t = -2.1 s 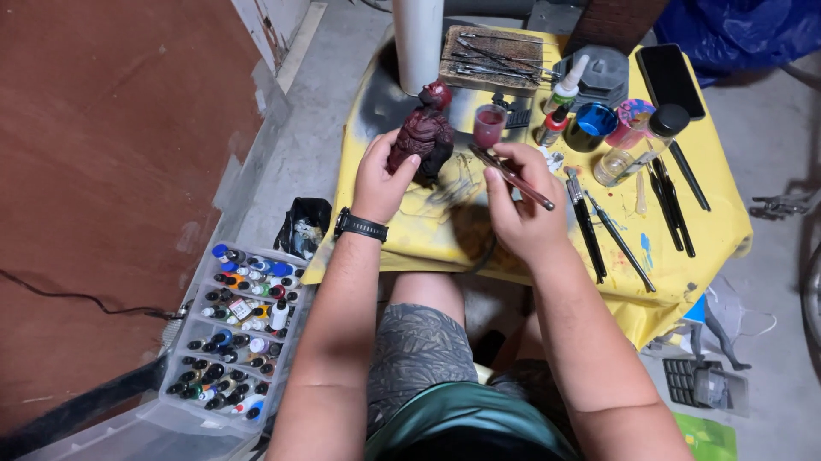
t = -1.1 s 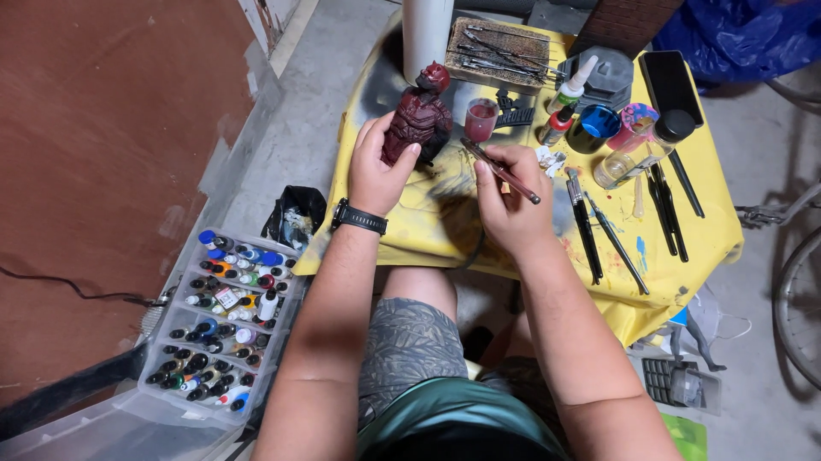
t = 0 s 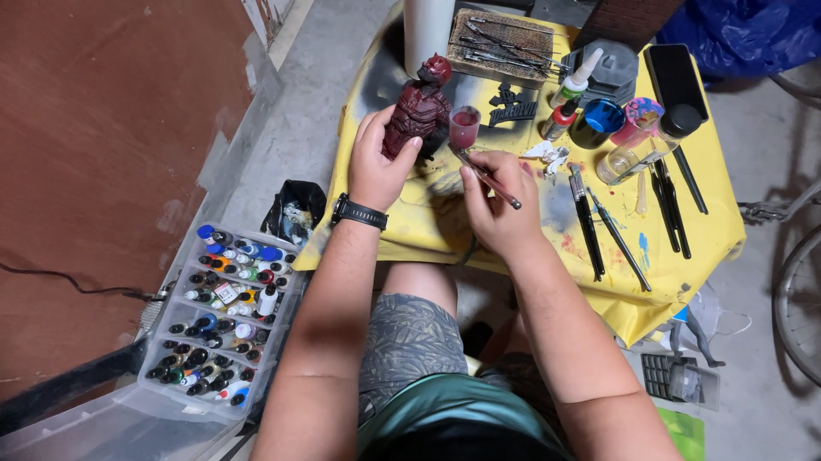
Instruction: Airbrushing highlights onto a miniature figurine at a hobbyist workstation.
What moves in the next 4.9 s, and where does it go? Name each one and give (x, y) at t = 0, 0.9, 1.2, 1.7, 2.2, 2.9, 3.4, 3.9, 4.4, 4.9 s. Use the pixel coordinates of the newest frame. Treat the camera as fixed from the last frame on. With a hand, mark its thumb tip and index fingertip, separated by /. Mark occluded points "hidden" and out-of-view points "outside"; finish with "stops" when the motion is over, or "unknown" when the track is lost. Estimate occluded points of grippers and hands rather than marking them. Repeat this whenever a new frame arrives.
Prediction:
red airbrush with paint cup: (477, 170) (482, 171) (483, 173) (487, 176) (487, 172) (498, 162) (483, 161) (480, 160) (482, 165) (473, 171)
left hand: (416, 139)/(398, 105) (415, 138)/(397, 104) (415, 138)/(398, 105) (413, 138)/(398, 106) (414, 137)/(397, 106) (395, 125)/(398, 105) stops
right hand: (466, 166)/(475, 155) (473, 165)/(481, 156) (475, 168)/(483, 160) (477, 173)/(488, 163) (479, 169)/(487, 159) (487, 153)/(495, 138) (476, 157)/(485, 145) (473, 157)/(483, 147) (475, 161)/(483, 152) (466, 168)/(474, 159)

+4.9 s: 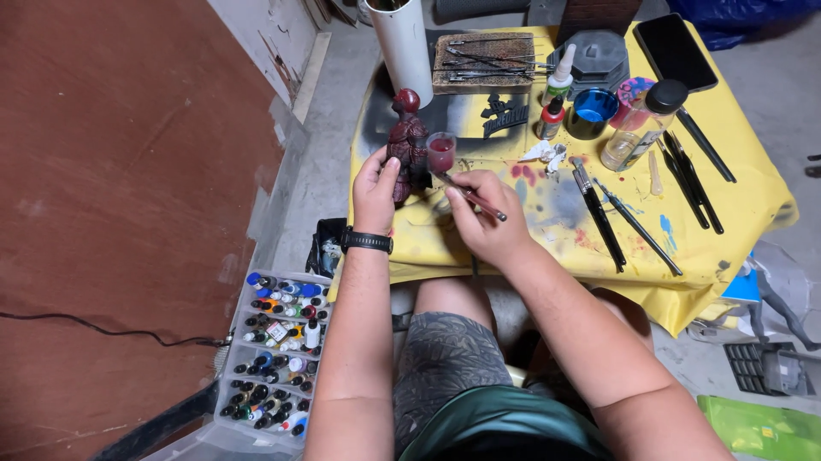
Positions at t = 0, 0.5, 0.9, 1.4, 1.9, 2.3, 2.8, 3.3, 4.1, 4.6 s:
dark red and black figurine: (408, 145) (409, 144) (408, 145) (403, 144) (409, 154) (408, 155) (407, 155) (407, 156) (408, 155) (420, 159)
red airbrush with paint cup: (458, 188) (470, 184) (462, 187) (470, 186) (476, 184) (462, 187) (457, 187) (456, 190) (457, 195) (488, 173)
right hand: (451, 187)/(457, 177) (462, 182)/(469, 169) (452, 188)/(460, 178) (461, 185)/(465, 170) (464, 180)/(467, 163) (450, 185)/(455, 172) (443, 185)/(449, 176) (448, 189)/(452, 180) (445, 194)/(449, 184) (474, 171)/(475, 154)

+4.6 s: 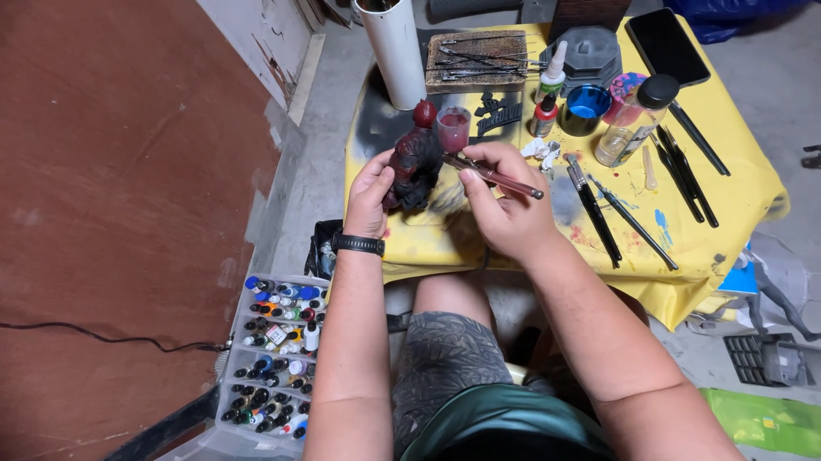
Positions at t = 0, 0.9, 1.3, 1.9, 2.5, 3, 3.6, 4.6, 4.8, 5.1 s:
red airbrush with paint cup: (481, 170) (470, 178) (465, 176) (476, 166) (483, 167) (497, 160) (483, 163) (496, 160) (488, 159) (472, 161)
left hand: (387, 165)/(394, 147) (389, 165)/(395, 147) (390, 166)/(396, 147) (389, 167)/(395, 149) (385, 165)/(394, 150) (389, 169)/(398, 152) (393, 171)/(399, 151) (407, 174)/(394, 143) stops
right hand: (467, 168)/(468, 152) (458, 177)/(462, 165) (455, 174)/(458, 163) (464, 164)/(468, 150) (468, 167)/(472, 154) (486, 159)/(487, 141) (472, 162)/(479, 148) (488, 157)/(488, 140) (479, 156)/(482, 142) (464, 159)/(470, 148)

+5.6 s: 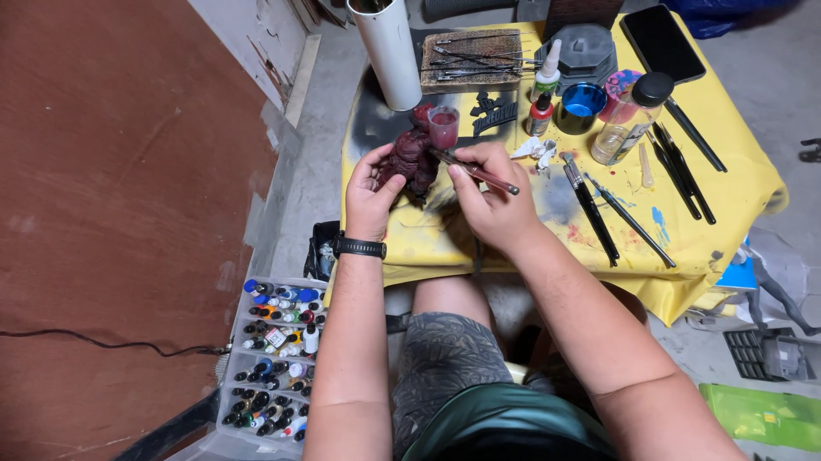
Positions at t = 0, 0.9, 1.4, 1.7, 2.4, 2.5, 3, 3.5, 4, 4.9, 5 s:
red airbrush with paint cup: (464, 166) (479, 156) (463, 178) (465, 182) (459, 192) (462, 187) (464, 185) (463, 184) (460, 185) (495, 163) (497, 162)
left hand: (404, 176)/(387, 144) (374, 165)/(385, 151) stops
right hand: (456, 164)/(461, 152) (471, 152)/(473, 140) (453, 177)/(457, 163) (455, 179)/(459, 167) (449, 193)/(455, 182) (451, 187)/(457, 175) (451, 186)/(458, 174) (451, 186)/(458, 174) (448, 187)/(454, 175) (480, 159)/(483, 141) (483, 156)/(485, 141)

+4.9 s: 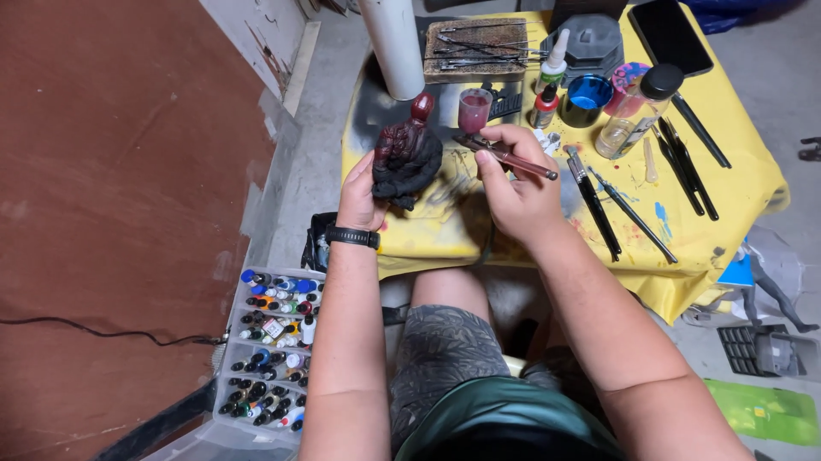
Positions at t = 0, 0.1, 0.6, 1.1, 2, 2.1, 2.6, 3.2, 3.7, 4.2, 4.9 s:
dark red and black figurine: (407, 154) (407, 153) (408, 154) (408, 156) (408, 153) (408, 153) (410, 153) (411, 155) (412, 155) (410, 151) (373, 153)
red airbrush with paint cup: (499, 154) (501, 152) (492, 158) (493, 165) (486, 182) (475, 190) (483, 176) (485, 166) (480, 171) (502, 231) (535, 209)
left hand: (377, 153)/(390, 145) (378, 153)/(391, 143) (378, 154)/(391, 144) (379, 154)/(392, 144) (379, 154)/(392, 144) (380, 154)/(391, 145) (380, 154)/(393, 146) (380, 155)/(394, 145) (380, 156)/(394, 146) (398, 172)/(385, 133) (370, 174)/(390, 161)
right hand: (484, 149)/(487, 131) (486, 146)/(489, 130) (481, 154)/(488, 143) (482, 162)/(488, 151) (474, 184)/(481, 171) (465, 190)/(471, 179) (475, 174)/(481, 164) (467, 164)/(474, 152) (465, 171)/(471, 156) (488, 229)/(475, 222) (519, 211)/(511, 204)

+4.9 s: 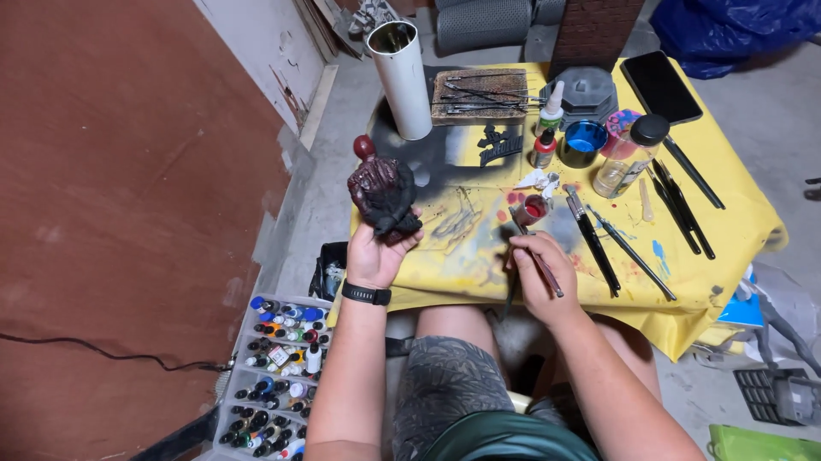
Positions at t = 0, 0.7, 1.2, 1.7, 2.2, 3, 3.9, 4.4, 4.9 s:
dark red and black figurine: (382, 191) (397, 193) (396, 187) (397, 181) (403, 184) stops
red airbrush with paint cup: (532, 247) (533, 245) (531, 247) (528, 228) (485, 211) (474, 214) (479, 220) (483, 221) (481, 227)
left hand: (379, 210)/(397, 199) (379, 240)/(398, 199) (368, 216)/(382, 195) (362, 192)/(375, 173) (373, 193)/(383, 172) stops
right hand: (518, 248)/(510, 241) (517, 246)/(511, 241) (517, 248)/(509, 243) (520, 222)/(524, 202) (475, 206)/(476, 190) (466, 208)/(470, 198) (468, 215)/(474, 206) (472, 216)/(476, 209) (471, 224)/(477, 217)

